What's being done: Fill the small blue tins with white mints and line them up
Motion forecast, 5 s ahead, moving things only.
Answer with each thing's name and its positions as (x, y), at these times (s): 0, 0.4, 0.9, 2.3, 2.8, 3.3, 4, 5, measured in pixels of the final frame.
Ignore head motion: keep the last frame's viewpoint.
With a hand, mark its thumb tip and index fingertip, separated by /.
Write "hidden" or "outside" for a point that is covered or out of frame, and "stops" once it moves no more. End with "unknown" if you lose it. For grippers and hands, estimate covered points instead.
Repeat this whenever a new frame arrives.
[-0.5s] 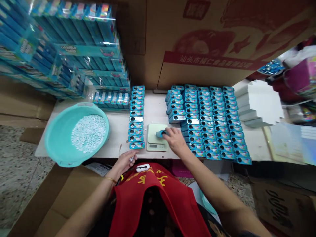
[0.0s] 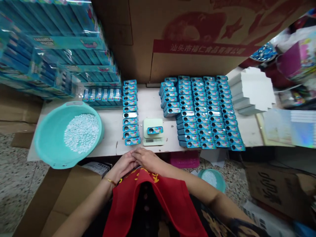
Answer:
handful of white mints: hidden hidden hidden hidden (87, 139) (94, 142) (106, 148) (137, 135)
left hand: (140, 158)/(142, 150) (139, 162)/(140, 157) (141, 155)/(143, 150) (95, 138)/(89, 138) (87, 130)/(86, 134) unknown
right hand: (135, 161)/(132, 157) (137, 162)/(132, 160) (140, 153)/(135, 152) (172, 116)/(170, 112) (176, 119)/(173, 116) (145, 149)/(141, 149) (123, 156)/(118, 150) (152, 131)/(149, 129)

